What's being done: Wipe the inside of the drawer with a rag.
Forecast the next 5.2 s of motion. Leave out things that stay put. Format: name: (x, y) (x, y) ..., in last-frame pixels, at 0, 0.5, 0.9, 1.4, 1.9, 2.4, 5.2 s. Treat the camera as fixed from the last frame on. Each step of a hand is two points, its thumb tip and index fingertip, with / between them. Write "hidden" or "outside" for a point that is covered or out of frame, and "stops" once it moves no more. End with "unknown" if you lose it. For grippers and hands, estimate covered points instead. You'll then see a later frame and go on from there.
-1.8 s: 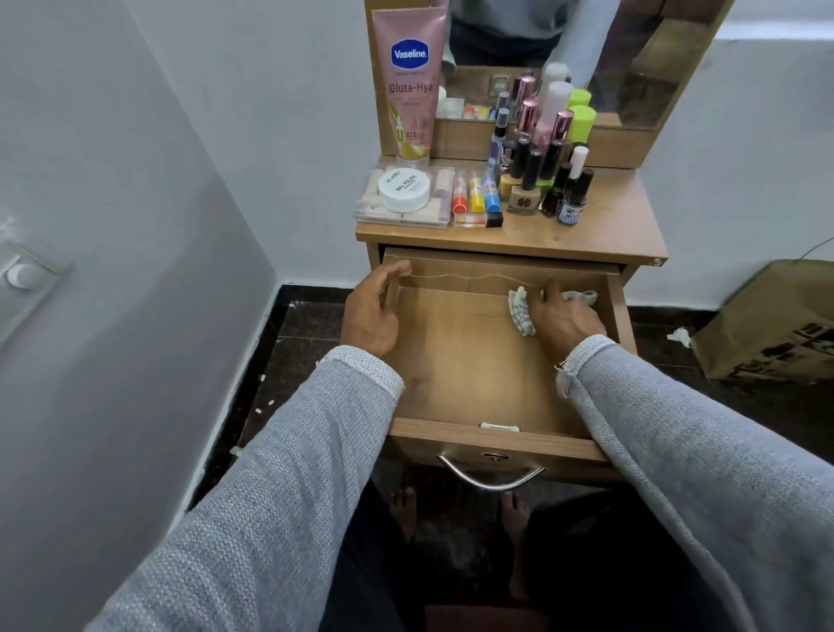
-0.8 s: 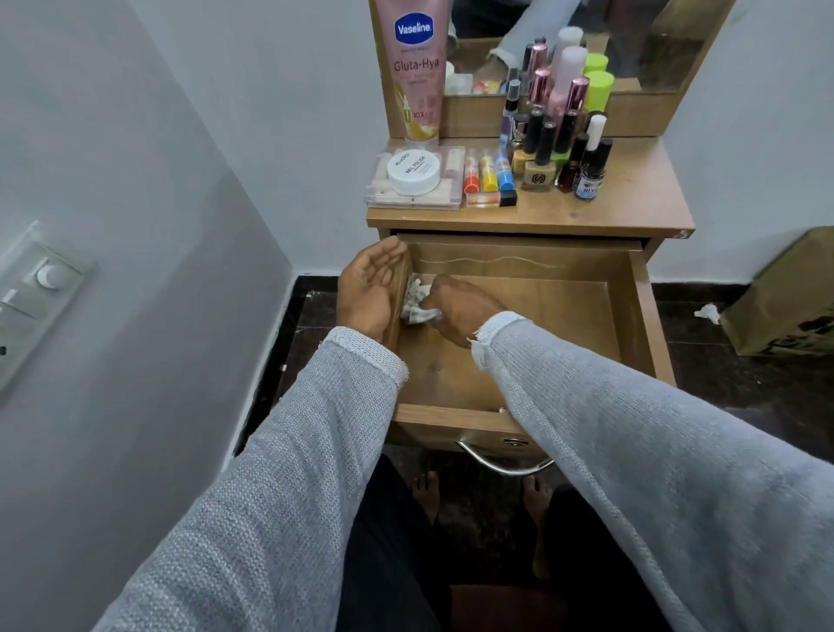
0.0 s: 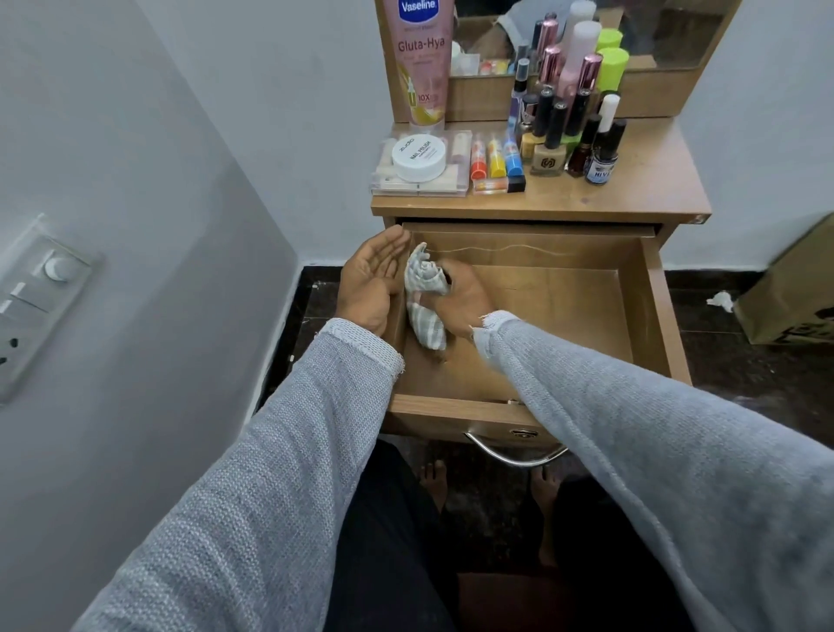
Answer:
checked green and white rag: (425, 295) (425, 296) (424, 300) (459, 261) (489, 261) (557, 265) (623, 371)
left hand: (397, 302)/(401, 242) (399, 302)/(399, 242) (399, 300)/(400, 241) (396, 299)/(403, 240) (401, 286)/(414, 241) (410, 295)/(439, 250) (441, 338)/(485, 309)
right hand: (419, 300)/(417, 282) (423, 303)/(414, 288) (417, 301)/(410, 286) (467, 265)/(478, 246) (491, 270)/(507, 257) (588, 271)/(586, 247) (613, 364)/(651, 362)

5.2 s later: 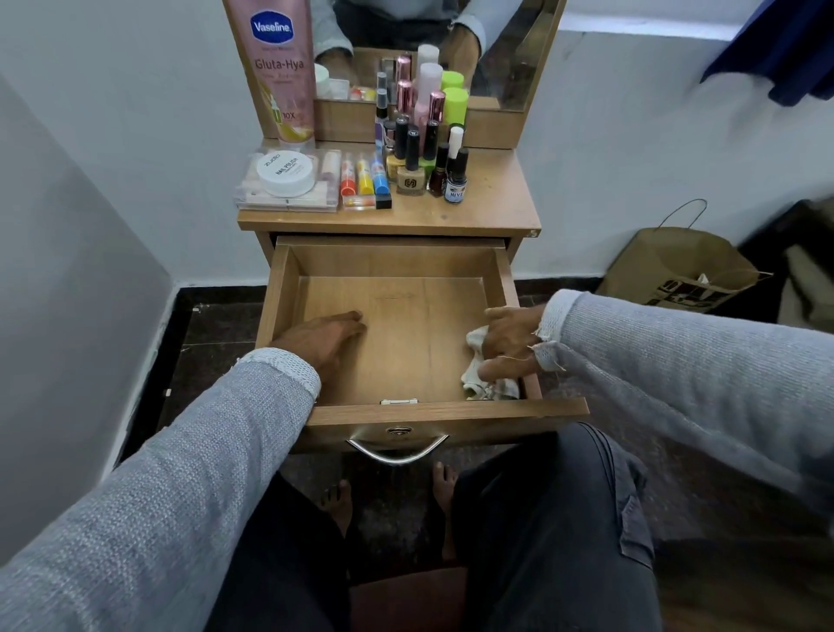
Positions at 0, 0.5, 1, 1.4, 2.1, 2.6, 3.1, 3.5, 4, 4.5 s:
checked green and white rag: (486, 366) (485, 354) (472, 281) (428, 294) (402, 297) (373, 300) (340, 316) (342, 318) (433, 300) (432, 343)
left hand: (324, 352)/(366, 320) (326, 352)/(369, 319) (330, 349)/(369, 315) (331, 332)/(360, 295) (311, 315)/(337, 258) (300, 304)/(295, 235) (293, 290)/(291, 234) (294, 294)/(296, 236) (328, 322)/(342, 264) (315, 326)/(343, 265)
right hand: (477, 360)/(508, 356) (480, 364)/(514, 360) (475, 323)/(475, 290) (410, 323)/(417, 285) (418, 317)/(411, 286) (382, 316)/(374, 289) (330, 350)/(314, 341) (348, 347)/(310, 327) (446, 327)/(435, 282) (454, 357)/(441, 330)

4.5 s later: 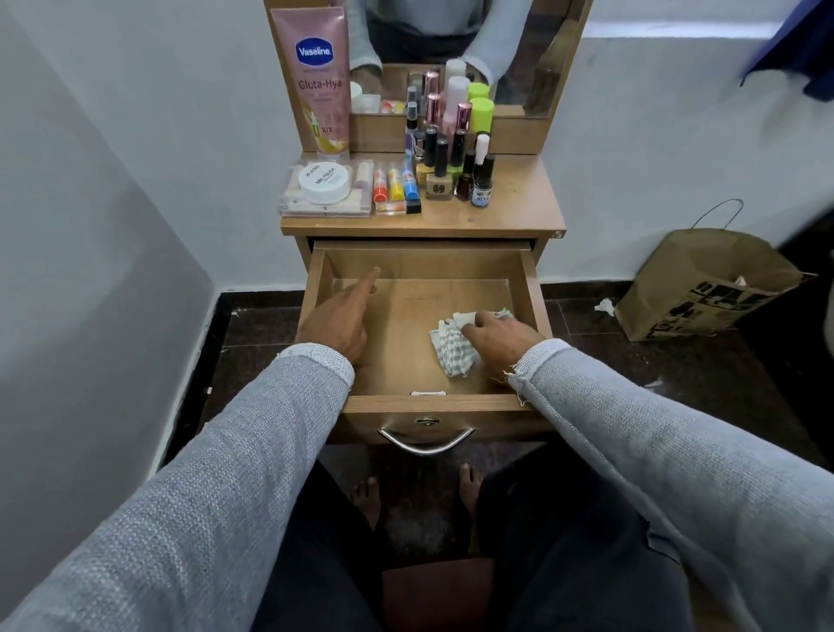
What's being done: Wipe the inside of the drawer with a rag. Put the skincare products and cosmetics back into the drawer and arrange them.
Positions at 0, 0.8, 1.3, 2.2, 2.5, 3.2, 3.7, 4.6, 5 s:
checked green and white rag: (459, 341) (480, 301) (568, 145) (535, 193) (534, 181) (534, 177) (533, 175) (542, 176) (542, 176)
left hand: (349, 323)/(375, 266) (440, 323)/(460, 302) (437, 298)/(455, 277) (415, 298)/(439, 282) (416, 303)/(440, 286) (415, 304)/(436, 286) (399, 304)/(414, 285) (406, 154)/(407, 140) (410, 166)/(404, 152)
right hand: (481, 355)/(467, 329) (483, 291)/(482, 288) (579, 143)/(594, 121) (517, 214)/(504, 193) (511, 193)/(505, 173) (512, 187)/(507, 163) (514, 208)/(514, 188) (438, 141)/(437, 127) (439, 149)/(435, 135)

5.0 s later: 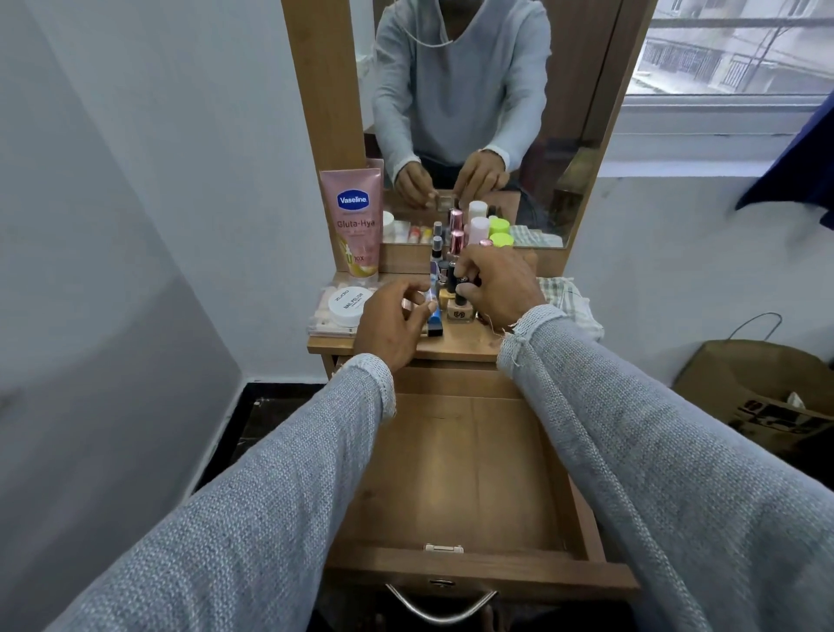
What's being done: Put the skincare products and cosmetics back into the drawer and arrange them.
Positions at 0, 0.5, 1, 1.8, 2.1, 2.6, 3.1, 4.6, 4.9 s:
beige nail polish bottle: (460, 308) (417, 334) (403, 376) (402, 414) (402, 422) stops
yellow nail polish bottle: (447, 295) (447, 295) (449, 294) (425, 367) (420, 405) (412, 410) stops
green nail polish bottle: (476, 290) (476, 290) (476, 290) (476, 290) (476, 290) (476, 290) (472, 299) (441, 402) (429, 404)
left hand: (432, 299)/(428, 285) (428, 331)/(411, 326) (411, 378)/(401, 373) (408, 423)/(402, 412) (407, 430)/(401, 418) (406, 435)/(400, 407) (406, 439)/(404, 410) (393, 438)/(401, 410) (393, 437)/(401, 409)
right hand: (461, 283)/(458, 271) (432, 275)/(438, 268) (456, 271)/(450, 259) (424, 340)/(419, 329) (422, 388)/(415, 377) (407, 400)/(404, 381) (476, 266)/(480, 250) (439, 385)/(439, 377) (431, 391)/(430, 385)

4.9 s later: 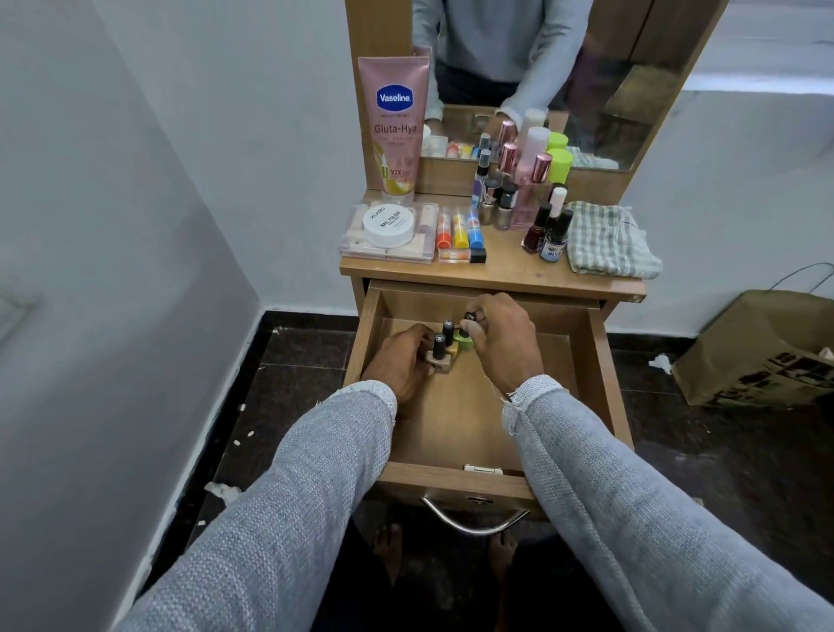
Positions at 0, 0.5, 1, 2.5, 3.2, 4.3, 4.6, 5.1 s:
beige nail polish bottle: (438, 354) (439, 354) (439, 352) (388, 335) (388, 334) stops
yellow nail polish bottle: (450, 340) (450, 340) (449, 339) (396, 321) stops
green nail polish bottle: (465, 335) (459, 333) (456, 329) (398, 307) stops
left hand: (426, 365)/(434, 339) (428, 369)/(435, 341) (427, 367)/(435, 342) (406, 392)/(397, 355) (402, 391)/(398, 356) (425, 370)/(432, 343) (485, 314)/(488, 307) (521, 253)/(520, 230)
right hand: (469, 321)/(468, 314) (468, 339)/(468, 305) (442, 379)/(447, 339) (411, 335)/(403, 324) (412, 335)/(409, 323) (459, 300)/(456, 302) (572, 213)/(574, 208) (548, 248)/(567, 223)

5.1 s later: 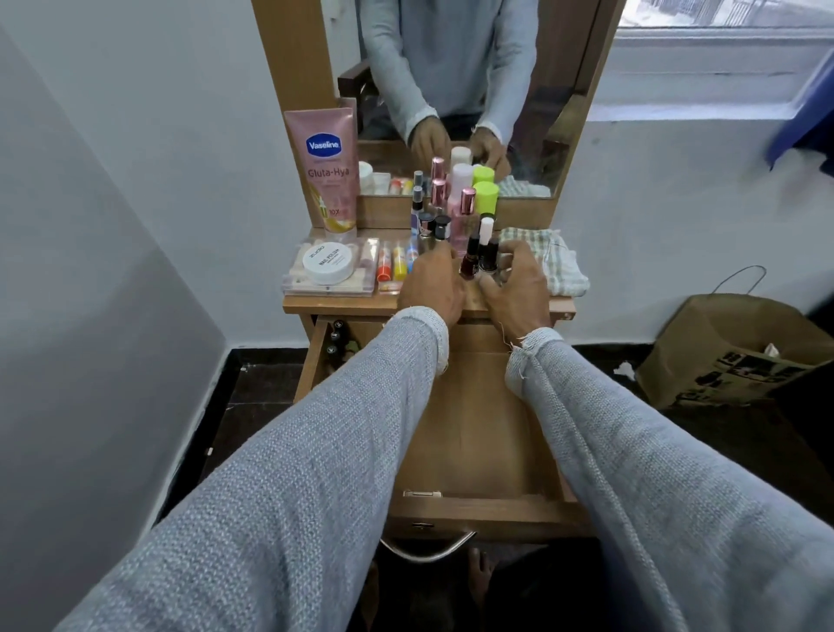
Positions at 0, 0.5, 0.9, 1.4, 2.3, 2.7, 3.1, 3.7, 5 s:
dark red nail polish bottle: (469, 263) (470, 260) (450, 297) (395, 389) (395, 395) (396, 393) (395, 393) (384, 393) (376, 388)
black-capped nail polish with pale label: (489, 265) (498, 268) (481, 294) (419, 384) (419, 393) stops
white-capped dark nail polish bottle: (485, 237) (485, 237) (485, 237) (485, 237) (485, 237) (479, 240) (446, 271) (402, 355) (381, 368)
left hand: (456, 281)/(454, 259) (474, 270)/(462, 259) (450, 308)/(444, 292) (393, 400)/(392, 380) (390, 408)/(388, 381) (391, 407)/(392, 380) (385, 401)/(393, 381) (376, 396)/(380, 375) (358, 395)/(354, 382)
right hand: (481, 274)/(497, 249) (492, 275)/(505, 257) (473, 302)/(486, 279) (416, 397)/(416, 376) (480, 246)/(501, 224) (476, 248)/(489, 237) (439, 281)/(449, 263) (399, 362)/(408, 357) (394, 385)/(394, 385)

